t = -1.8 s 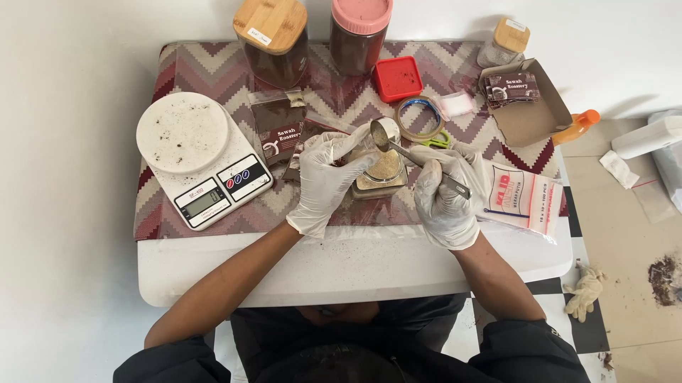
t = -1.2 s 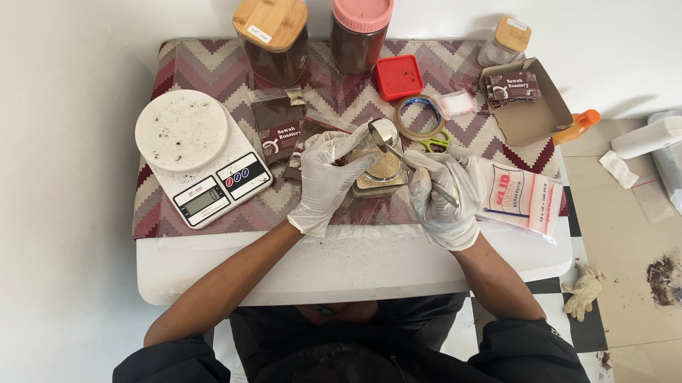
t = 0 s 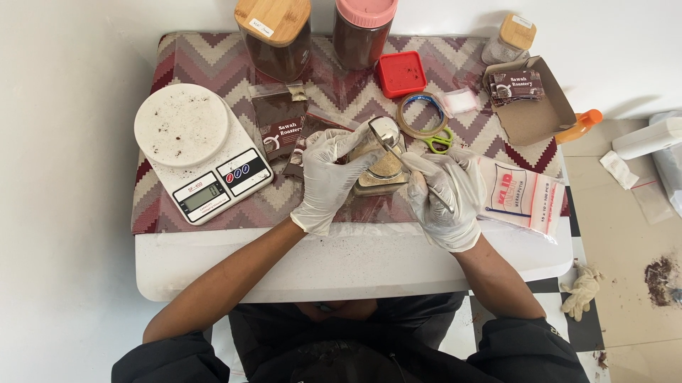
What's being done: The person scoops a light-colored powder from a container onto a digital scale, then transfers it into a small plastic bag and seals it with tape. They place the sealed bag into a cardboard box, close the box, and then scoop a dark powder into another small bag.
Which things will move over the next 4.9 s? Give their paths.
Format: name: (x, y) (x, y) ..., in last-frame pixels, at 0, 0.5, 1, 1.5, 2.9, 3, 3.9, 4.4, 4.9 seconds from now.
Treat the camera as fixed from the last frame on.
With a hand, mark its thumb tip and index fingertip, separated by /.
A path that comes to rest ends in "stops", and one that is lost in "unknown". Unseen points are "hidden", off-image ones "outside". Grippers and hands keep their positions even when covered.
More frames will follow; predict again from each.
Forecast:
metal measuring spoon: (405, 163) (399, 158) (396, 159) (396, 160) (401, 157) (407, 151) (444, 135) (424, 153) (414, 161)
small plastic bag of light powder: (362, 147) (364, 146) (364, 145) (364, 146) (346, 128) (348, 131) (366, 143) stops
left hand: (383, 156)/(362, 129) (381, 155)/(359, 129) (384, 155)/(362, 130) (379, 155)/(360, 131) (359, 144)/(358, 110) (363, 145)/(360, 112) (382, 155)/(368, 125) (381, 154)/(364, 127) (380, 153)/(362, 124)
right hand: (404, 183)/(404, 160) (397, 190)/(402, 162) (392, 198)/(401, 167) (390, 204)/(403, 169) (401, 147)/(394, 175) (415, 129)/(413, 169) (483, 132)/(451, 145) (444, 148)/(428, 152) (426, 166)/(415, 154)

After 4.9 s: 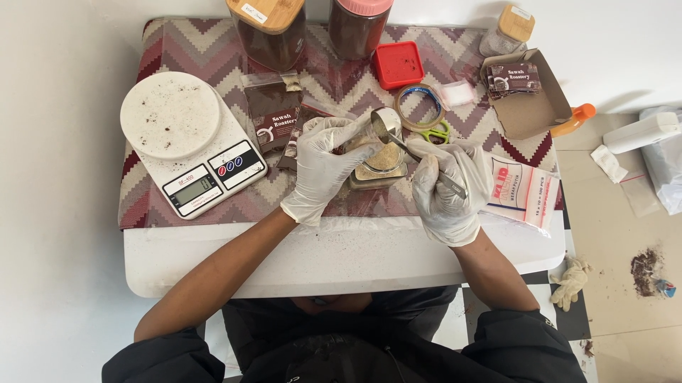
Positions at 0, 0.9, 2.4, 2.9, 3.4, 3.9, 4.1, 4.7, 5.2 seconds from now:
metal measuring spoon: (413, 154) (409, 156) (391, 158) (393, 160) (390, 157) (442, 133) (441, 132) (432, 132) (432, 128)
small plastic bag of light powder: (362, 138) (362, 138) (358, 136) (357, 133) (356, 133) (338, 110) (332, 116) (328, 109) (328, 112)
left hand: (378, 146)/(359, 116) (380, 145)/(363, 117) (376, 144)/(357, 118) (375, 143)/(354, 117) (374, 143)/(352, 117) (344, 115)/(354, 87) (332, 124)/(350, 94) (313, 91)/(351, 80) (322, 94)/(349, 93)
right hand: (426, 160)/(414, 148) (415, 165)/(411, 155) (392, 188)/(393, 167) (398, 190)/(397, 170) (399, 190)/(395, 172) (465, 133)/(447, 128) (467, 129)/(446, 128) (459, 122)/(439, 127) (463, 111)/(435, 124)

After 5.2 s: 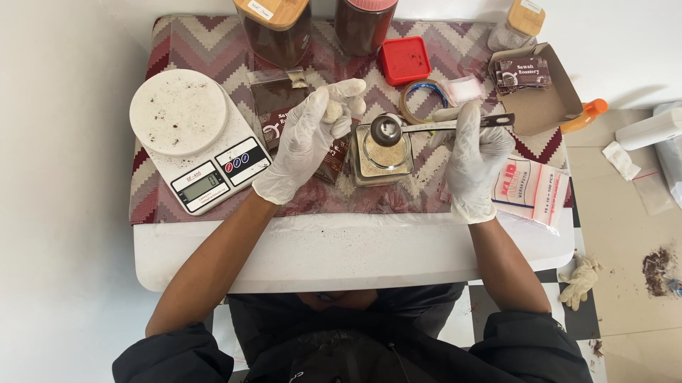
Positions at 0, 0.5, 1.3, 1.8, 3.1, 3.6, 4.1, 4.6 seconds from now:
metal measuring spoon: (437, 126) (466, 131) (418, 193) stops
small plastic bag of light powder: (332, 110) (334, 111) (330, 110) (331, 109) (304, 92) stops
red square lid: (406, 60) (406, 60) (406, 60) (406, 60) (436, 38) (385, 144) (389, 137) (385, 145)
left hand: (326, 92)/(353, 90) (323, 89)/(354, 95) (318, 89)/(351, 85) (318, 88)/(350, 83) (288, 65)/(325, 63) stops
right hand: (468, 107)/(440, 121) (499, 69)/(460, 114) (428, 108)/(432, 115) (424, 122)/(423, 107) (421, 70)/(444, 21) (371, 174)/(395, 112) (377, 166)/(404, 107) (368, 172)/(403, 112)

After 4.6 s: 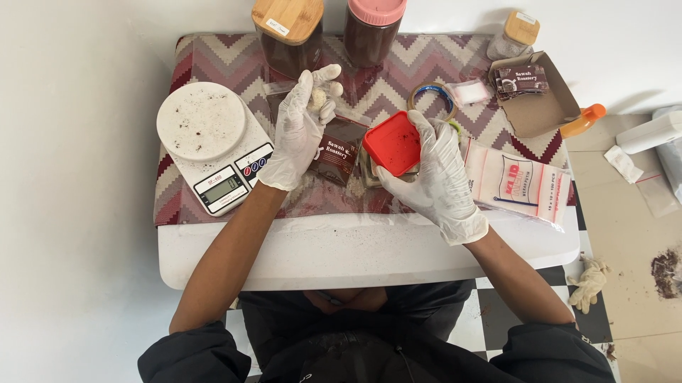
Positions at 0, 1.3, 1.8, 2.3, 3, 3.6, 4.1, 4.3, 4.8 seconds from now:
small plastic bag of light powder: (318, 98) (316, 97) (318, 98) (320, 99) (328, 106) (382, 134) (397, 136) (394, 139) (393, 142)
red square lid: (394, 144) (395, 145) (394, 144) (406, 125) (445, 20) (454, 17) stops
square glass jar of light powder: (380, 170) (385, 165) (385, 164) (392, 147) (427, 48) (437, 48) stops
left hand: (304, 74)/(337, 68) (304, 75)/(334, 68) (304, 73)/(338, 68) (307, 75)/(338, 70) (327, 89)/(335, 98) (373, 125)/(382, 123) (392, 139)/(390, 131) (389, 140)/(389, 137) (390, 139)/(389, 138)
right hand: (378, 171)/(410, 113) (389, 151)/(393, 124) (384, 182)/(405, 123) (416, 125)/(412, 104) (418, 45)/(476, 4) (384, 136)/(390, 132) (392, 136)/(398, 131) (388, 139)/(391, 138) (382, 145)/(388, 139)

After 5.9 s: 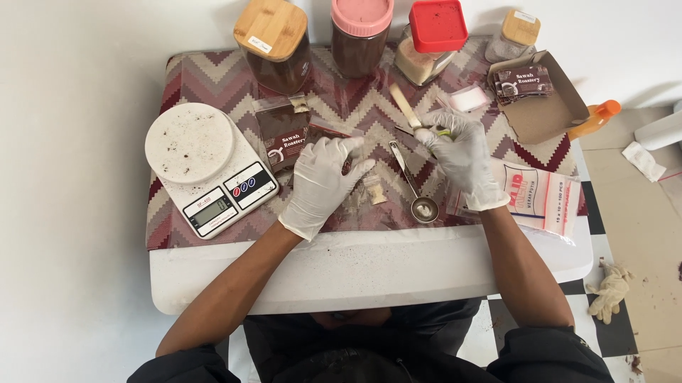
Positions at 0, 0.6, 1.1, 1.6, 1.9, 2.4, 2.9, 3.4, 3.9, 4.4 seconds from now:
roll of clear tape: (406, 107) (363, 146) (383, 149) (375, 180) (344, 182) (341, 185) (357, 182) (346, 179) (364, 173) (376, 134)
green-handled scissors: (426, 134) (426, 134) (426, 134) (426, 134) (427, 140) (413, 147) (391, 175) (416, 152) (426, 142) (426, 142)
left hand: (369, 163)/(359, 144) (372, 154)/(374, 151) (373, 157)/(379, 154) (355, 139)/(360, 138) (348, 135)/(349, 133) (348, 133)/(351, 134) (369, 146)/(370, 146) (359, 138)/(360, 141) (361, 144)/(362, 142) (377, 155)/(378, 153)
right hand: (409, 131)/(413, 124) (371, 175)/(374, 162) (377, 165)/(391, 167) (390, 152)/(391, 144) (443, 142)/(439, 129) (413, 155)/(410, 141) (399, 194)/(391, 159) (417, 162)/(412, 147) (382, 162)/(377, 152) (370, 160)/(369, 138)

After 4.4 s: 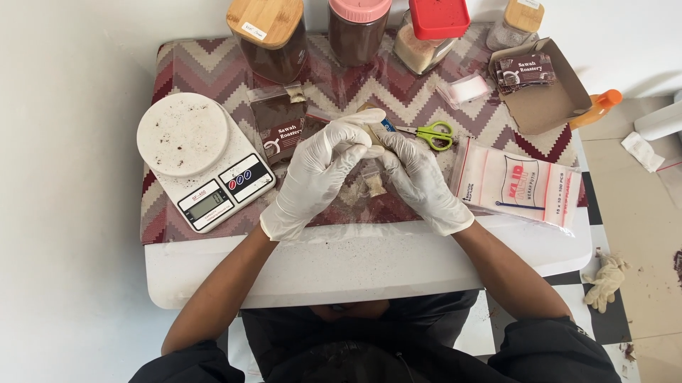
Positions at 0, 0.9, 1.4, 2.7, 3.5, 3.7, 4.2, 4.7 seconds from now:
small plastic bag of light powder: (374, 184) (374, 184) (374, 184) (369, 159) (361, 171) (360, 177) (346, 181) (353, 186)
roll of clear tape: (375, 124) (369, 149) (421, 115) (422, 121) (422, 121) (422, 121) (422, 122) (385, 129)
left hand: (377, 146)/(377, 145) (359, 140)/(360, 138) (333, 123)/(336, 119) (366, 143)/(362, 140) (363, 140)/(364, 137) (353, 135)/(342, 134) (344, 173)/(333, 159) (366, 151)/(354, 103)
right hand: (369, 151)/(367, 129) (379, 162)/(379, 174) (405, 133)/(413, 120) (365, 159)/(362, 146) (367, 165)/(367, 155) (371, 167)/(371, 159) (417, 143)/(414, 120) (395, 155)/(398, 143)

